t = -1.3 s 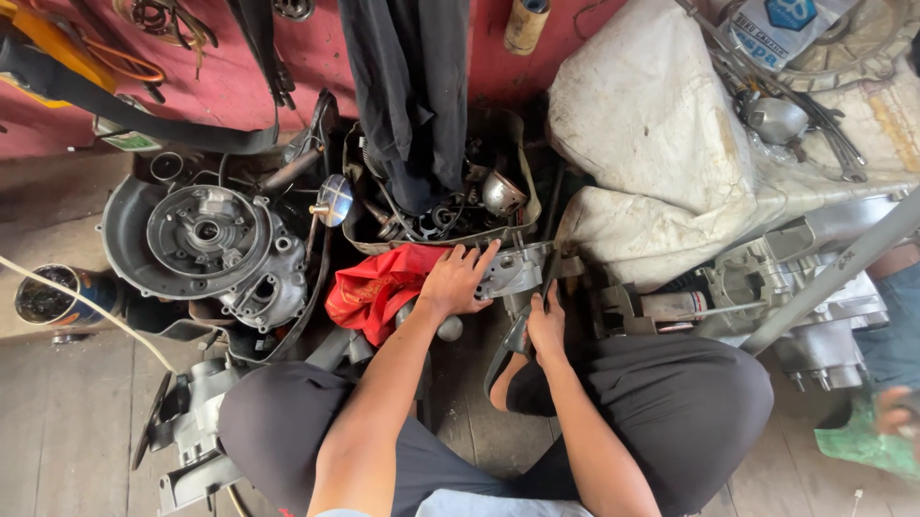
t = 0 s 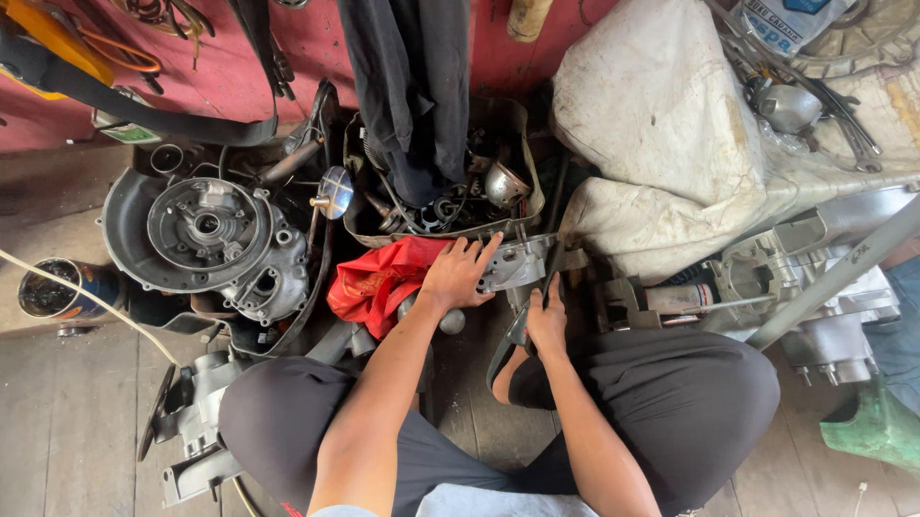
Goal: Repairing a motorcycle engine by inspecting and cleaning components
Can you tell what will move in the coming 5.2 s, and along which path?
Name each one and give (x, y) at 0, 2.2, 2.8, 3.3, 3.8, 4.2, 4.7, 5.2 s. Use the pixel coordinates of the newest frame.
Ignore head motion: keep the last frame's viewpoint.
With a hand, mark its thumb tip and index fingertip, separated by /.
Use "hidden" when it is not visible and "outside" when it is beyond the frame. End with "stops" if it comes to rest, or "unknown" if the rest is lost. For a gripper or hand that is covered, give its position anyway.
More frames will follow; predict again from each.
long dark hacksaw: (542, 287) (615, 348) (615, 348) (615, 348) (615, 348) hidden hidden hidden
flat grey metal file: hidden hidden (551, 273) (547, 277) (549, 276) (562, 229) (513, 258) (510, 251)
right hand: (538, 292)/(556, 280) (578, 343)/(582, 329) (558, 292)/(564, 284) (550, 281)/(562, 306) (572, 283)/(557, 301) (591, 260)/(577, 227) (522, 293)/(523, 263) (507, 298)/(522, 261)

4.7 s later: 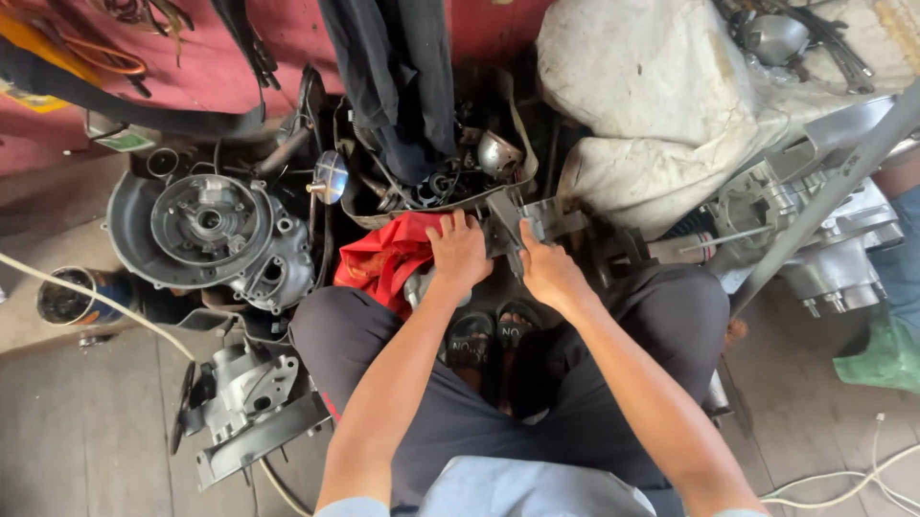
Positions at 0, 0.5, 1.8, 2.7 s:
right hand: (522, 253)/(521, 224) (509, 259)/(520, 222) (509, 274)/(522, 237) (513, 272)/(520, 234)

